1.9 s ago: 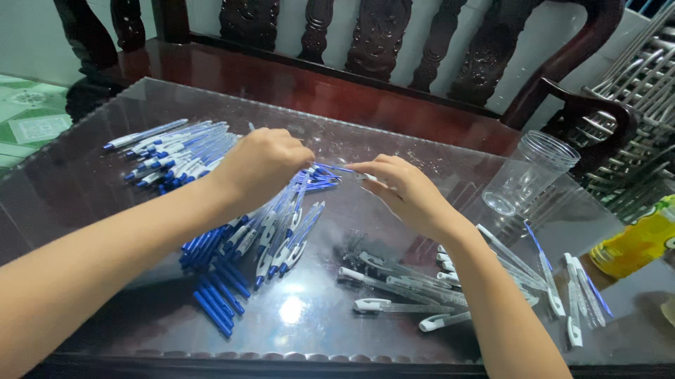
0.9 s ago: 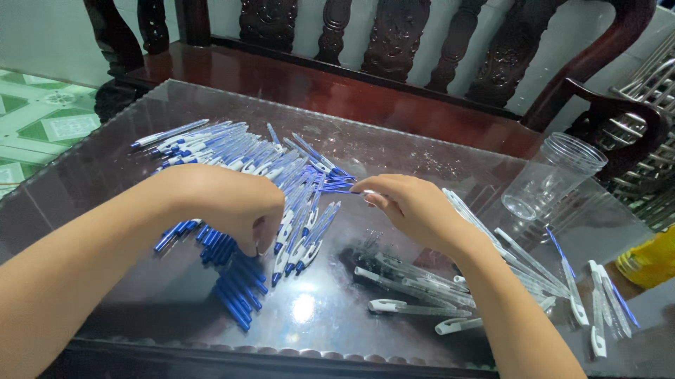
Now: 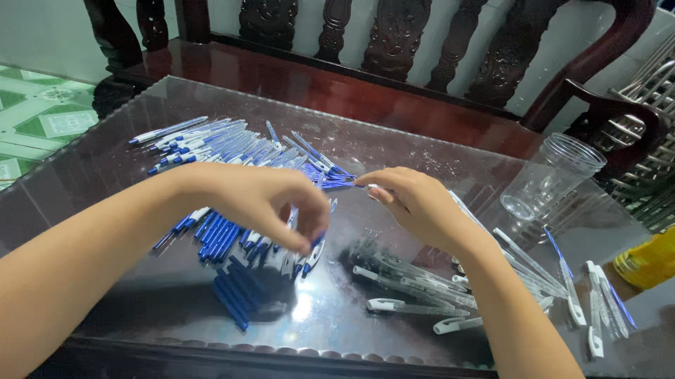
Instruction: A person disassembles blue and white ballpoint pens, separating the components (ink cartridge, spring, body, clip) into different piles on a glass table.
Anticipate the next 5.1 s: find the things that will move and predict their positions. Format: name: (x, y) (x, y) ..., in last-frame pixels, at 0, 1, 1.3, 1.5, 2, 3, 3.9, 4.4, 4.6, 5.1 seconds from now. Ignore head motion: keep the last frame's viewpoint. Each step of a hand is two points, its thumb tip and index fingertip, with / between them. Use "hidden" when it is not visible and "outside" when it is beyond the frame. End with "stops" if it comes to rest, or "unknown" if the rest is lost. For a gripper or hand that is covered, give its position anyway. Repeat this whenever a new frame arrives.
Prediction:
clear pen barrel with white clip: (380, 192) (385, 177) (387, 176) (390, 174) (381, 183) (320, 158) hidden hidden hidden hidden
blue ink refill: (346, 185) (350, 165) (360, 163) (364, 164) hidden hidden hidden hidden hidden hidden
blue pen plunger tube: (314, 245) (317, 133) (338, 149) (340, 155) (347, 179) hidden hidden hidden hidden hidden
clear pen barrel with white clip: hidden hidden hidden hidden hidden hidden (433, 193) (396, 209) (391, 211) (387, 199)
left hand: (307, 251)/(314, 248) (322, 138)/(324, 114) (323, 139)/(330, 137) (322, 147)/(329, 151) (339, 183)/(340, 189) (296, 156)/(282, 164) (274, 157)/(247, 163) (309, 190)/(298, 181) (309, 191)/(300, 183) (337, 211)/(330, 197)
right hand: (372, 189)/(358, 184) (379, 178)/(360, 169) (383, 175)/(367, 165) (386, 174)/(371, 164) (366, 186)/(364, 173) (403, 174)/(401, 151) (435, 200)/(434, 194) (382, 231)/(382, 223) (381, 230)/(378, 224) (364, 215)/(370, 215)

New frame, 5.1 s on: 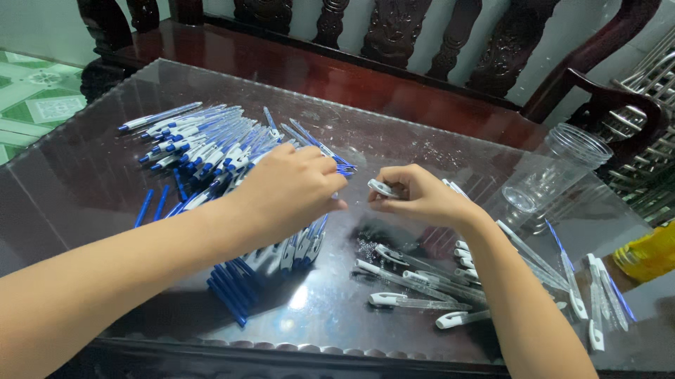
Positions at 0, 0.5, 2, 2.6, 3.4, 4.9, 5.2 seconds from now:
clear pen barrel with white clip: (390, 192) (375, 194) (413, 185) (430, 190) (405, 178) (394, 186) (391, 193)
blue ink refill: hidden hidden hidden hidden (368, 165) (361, 176) (348, 186)
left hand: (338, 204)/(331, 189) (342, 176)/(335, 176) (332, 171)/(339, 166) (336, 175)/(342, 168) (328, 162)/(337, 165) (260, 255)/(271, 249) (274, 182)/(285, 178)
right hand: (366, 209)/(373, 208) (357, 198)/(350, 203) (409, 142)/(381, 150) (412, 143)/(393, 144) (390, 185)/(375, 166) (391, 193)/(370, 181) (384, 200)/(362, 188)

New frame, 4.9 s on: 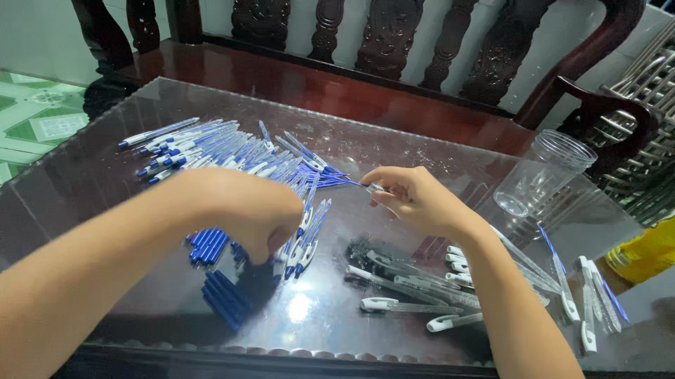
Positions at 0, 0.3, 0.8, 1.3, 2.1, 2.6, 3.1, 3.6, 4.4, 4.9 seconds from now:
clear pen barrel with white clip: (384, 192) (381, 198) (378, 197) (380, 196) (375, 183) (374, 181) (371, 174) (369, 180) hidden hidden
blue ink refill: (352, 182) (339, 192) (338, 190) (340, 188) (342, 176) hidden hidden hidden hidden hidden
blue pen plunger tube: hidden (292, 187) (302, 187) (308, 183) (318, 170) (335, 172) (338, 166) hidden hidden hidden
left hand: (255, 260)/(267, 254) (268, 189)/(279, 186) (278, 190)/(287, 186) (286, 185)/(294, 184) (304, 176)/(309, 174) (292, 159)/(298, 169) (299, 162)/(308, 163) (319, 166)/(313, 173) (204, 136)/(200, 144) (197, 146)/(193, 148)
right hand: (381, 198)/(361, 187) (375, 205)/(353, 194) (375, 203)/(351, 194) (376, 202)/(352, 189) (368, 188)/(350, 175) (367, 184)/(354, 169) (363, 179)/(353, 161) (361, 182)/(352, 167) (422, 197)/(428, 185) (438, 204)/(438, 194)

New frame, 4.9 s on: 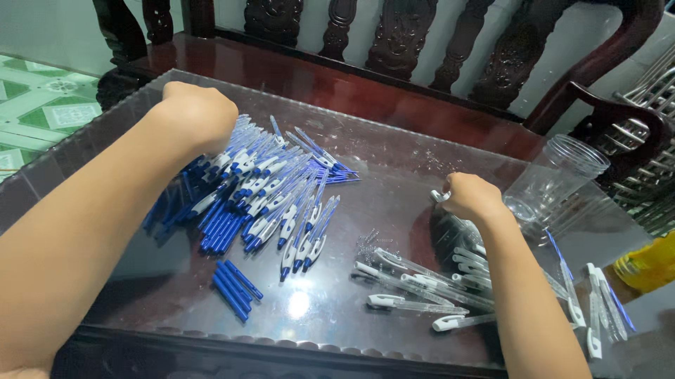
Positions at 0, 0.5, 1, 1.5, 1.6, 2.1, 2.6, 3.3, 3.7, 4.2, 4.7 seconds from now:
clear pen barrel with white clip: (441, 197) (423, 200) (394, 212) (393, 196) (392, 191) (385, 194) (393, 191) (436, 198) (425, 193) (432, 160) (411, 170)
left hand: (210, 138)/(206, 140) (232, 136)/(213, 134) (258, 134)/(230, 130) (326, 183)/(312, 173) (344, 205)/(333, 191) (345, 178)/(348, 179) (362, 175)/(355, 178) (332, 177)/(336, 171) (341, 177)/(346, 175) (367, 162)/(366, 162) (338, 156)/(341, 162)
right hand: (446, 205)/(446, 194) (422, 206)/(432, 204) (372, 234)/(370, 231) (365, 213)/(367, 213) (362, 207)/(363, 208) (360, 198)/(355, 207) (371, 198)/(363, 204) (431, 133)/(415, 166) (409, 156)/(405, 157) (426, 165)/(420, 150) (399, 172)/(385, 152)

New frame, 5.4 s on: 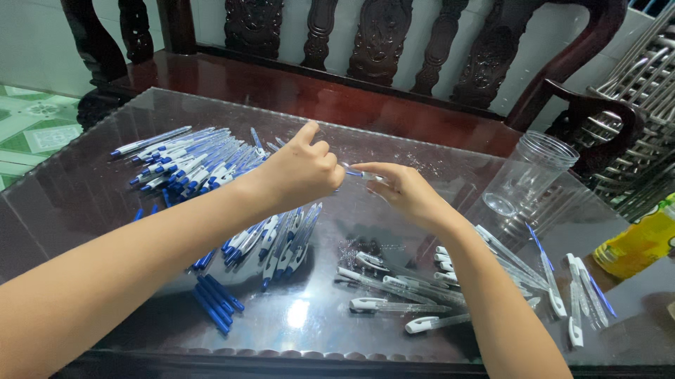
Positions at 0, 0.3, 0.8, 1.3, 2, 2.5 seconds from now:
clear pen barrel with white clip: (380, 180) (369, 186) (365, 189) (356, 197) (372, 190) (362, 197)
blue ink refill: (352, 174) (342, 176) (324, 181) (313, 191) (325, 183) (319, 194)
blue pen plunger tube: (139, 215) (139, 215) (139, 215) (138, 218) (277, 175) (301, 163)
left hand: (319, 167)/(322, 175) (342, 162)/(335, 172) (152, 185)/(130, 186) (114, 225)/(98, 214) (251, 188)/(296, 163) (300, 177)/(318, 144)
right hand: (369, 182)/(354, 162) (353, 187)/(338, 153) (349, 194)/(335, 180) (344, 203)/(325, 192) (350, 195)/(332, 178) (343, 200)/(324, 186)

